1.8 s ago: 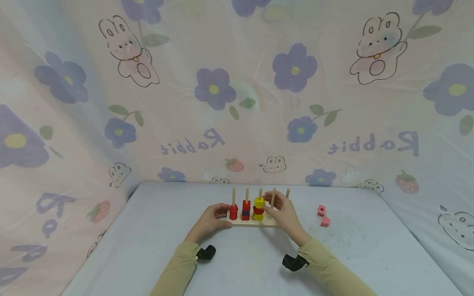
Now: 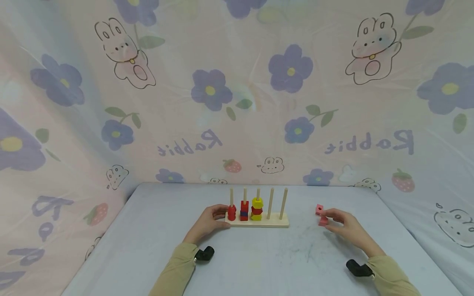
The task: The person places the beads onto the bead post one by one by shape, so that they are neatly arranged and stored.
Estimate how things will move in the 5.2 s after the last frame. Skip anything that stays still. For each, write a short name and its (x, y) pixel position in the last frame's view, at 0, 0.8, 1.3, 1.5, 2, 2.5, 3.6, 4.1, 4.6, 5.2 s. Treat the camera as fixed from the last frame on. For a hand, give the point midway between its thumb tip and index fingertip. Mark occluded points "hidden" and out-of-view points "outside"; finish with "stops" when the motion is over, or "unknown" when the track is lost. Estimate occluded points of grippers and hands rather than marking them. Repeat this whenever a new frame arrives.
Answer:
pink wooden bead: (324, 221) (319, 222) (318, 220) (318, 221) (317, 216) (304, 188) (269, 186) (271, 186) (271, 194) (269, 212)
right hand: (326, 222) (324, 223) (323, 220) (322, 220) (322, 217) (308, 189) (273, 187) (275, 189) (275, 196) (274, 214)

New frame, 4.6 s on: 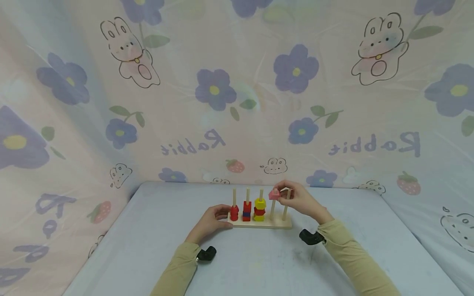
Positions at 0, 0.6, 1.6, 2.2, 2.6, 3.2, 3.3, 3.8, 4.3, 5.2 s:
pink wooden bead: (274, 195) (272, 213) (271, 218) stops
pink wooden bead: (323, 210) (323, 210) hidden (323, 211) (323, 211) (324, 215) (325, 215) (319, 208) (313, 188) (282, 183)
right hand: (278, 197) (276, 215) (302, 209) (324, 211) (327, 211) (325, 216) (325, 217) (319, 209) (314, 191) (284, 186)

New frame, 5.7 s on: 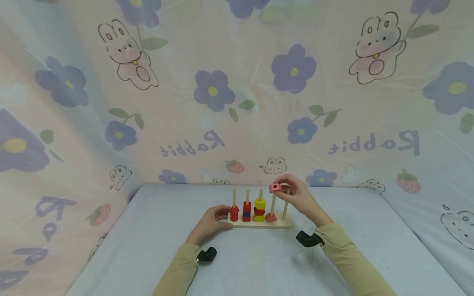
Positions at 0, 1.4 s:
pink wooden bead: (275, 188) (272, 213)
right hand: (276, 189) (276, 214)

